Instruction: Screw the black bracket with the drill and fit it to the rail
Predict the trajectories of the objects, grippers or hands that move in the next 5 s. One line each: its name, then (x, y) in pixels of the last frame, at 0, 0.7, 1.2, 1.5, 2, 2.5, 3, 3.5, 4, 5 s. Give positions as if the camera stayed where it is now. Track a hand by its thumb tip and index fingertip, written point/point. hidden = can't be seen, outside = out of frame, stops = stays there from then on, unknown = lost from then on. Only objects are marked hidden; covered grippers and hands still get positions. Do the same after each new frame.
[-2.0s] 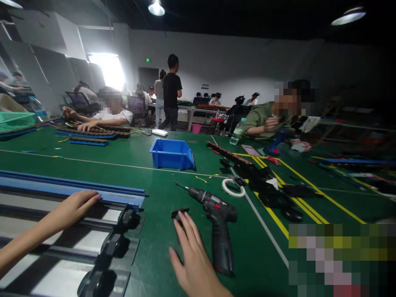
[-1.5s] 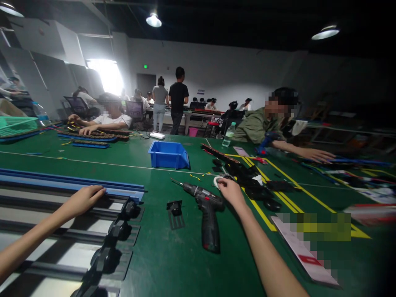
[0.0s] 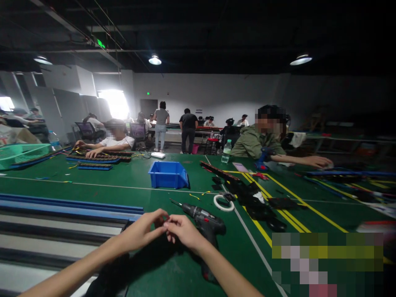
black cordless drill: (209, 227) (209, 227) (210, 240) (210, 238) (211, 238) (214, 236) (208, 242) (205, 243) stops
left hand: (167, 229)/(170, 221) (155, 217)/(158, 213) (152, 209)/(156, 208) (150, 208)/(153, 208) (149, 211)/(152, 211) (150, 208)/(152, 209) (151, 211)/(154, 210) (149, 215)/(154, 214) (150, 212)/(153, 212) (151, 214)/(150, 217)
right hand: (164, 223)/(165, 229) (177, 212)/(175, 215) (193, 215)/(194, 207) (195, 217)/(194, 207) (191, 218)/(194, 212) (192, 214)/(195, 212) (187, 225)/(187, 221) (184, 229)/(183, 224) (182, 231)/(180, 224) (182, 232)/(181, 225)

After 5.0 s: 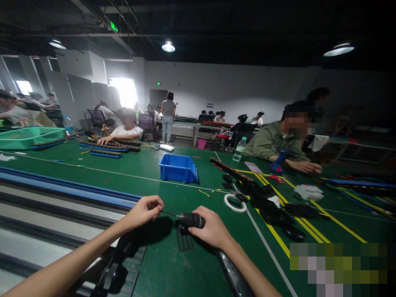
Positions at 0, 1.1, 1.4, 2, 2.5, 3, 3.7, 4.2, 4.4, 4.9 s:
black cordless drill: (218, 245) (218, 244) (217, 243) (218, 247) (244, 272) (255, 277) (252, 274) (248, 272) (248, 273) (242, 260)
black plastic bracket: (184, 238) (184, 238) (184, 238) (184, 238) (184, 238) (184, 238) (184, 234) (169, 225) (168, 224) (164, 224)
small screw: hidden (161, 212) (162, 212) (166, 208) (185, 203) (187, 202) (189, 201) (187, 209) (187, 210) (187, 214)
left hand: (163, 207)/(162, 210) (162, 208)/(159, 211) (162, 210)/(158, 212) (164, 210)/(161, 211) (188, 210)/(182, 207) (199, 211)/(195, 209) (189, 235)/(182, 224) (173, 227)/(161, 218) (169, 221)/(155, 215) (141, 211)/(136, 215)
right hand: (193, 229)/(192, 221) (194, 229)/(193, 222) (194, 229)/(192, 222) (194, 229)/(193, 222) (211, 234)/(212, 227) (221, 235)/(223, 230) (218, 234)/(222, 229) (215, 236)/(220, 230) (215, 236)/(220, 228) (198, 227)/(200, 221)

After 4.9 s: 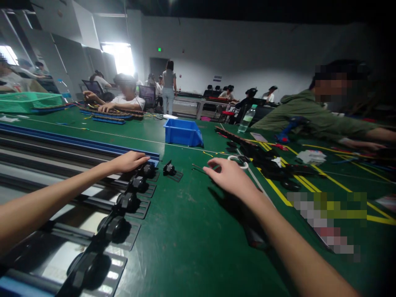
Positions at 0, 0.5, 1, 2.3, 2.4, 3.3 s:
black plastic bracket: (172, 172) (167, 166) (165, 163) stops
right hand: (205, 168)/(207, 167) (166, 170)/(168, 163) (162, 167)/(162, 159) (163, 166)/(161, 156) (164, 166)/(161, 156) (167, 166)/(164, 158)

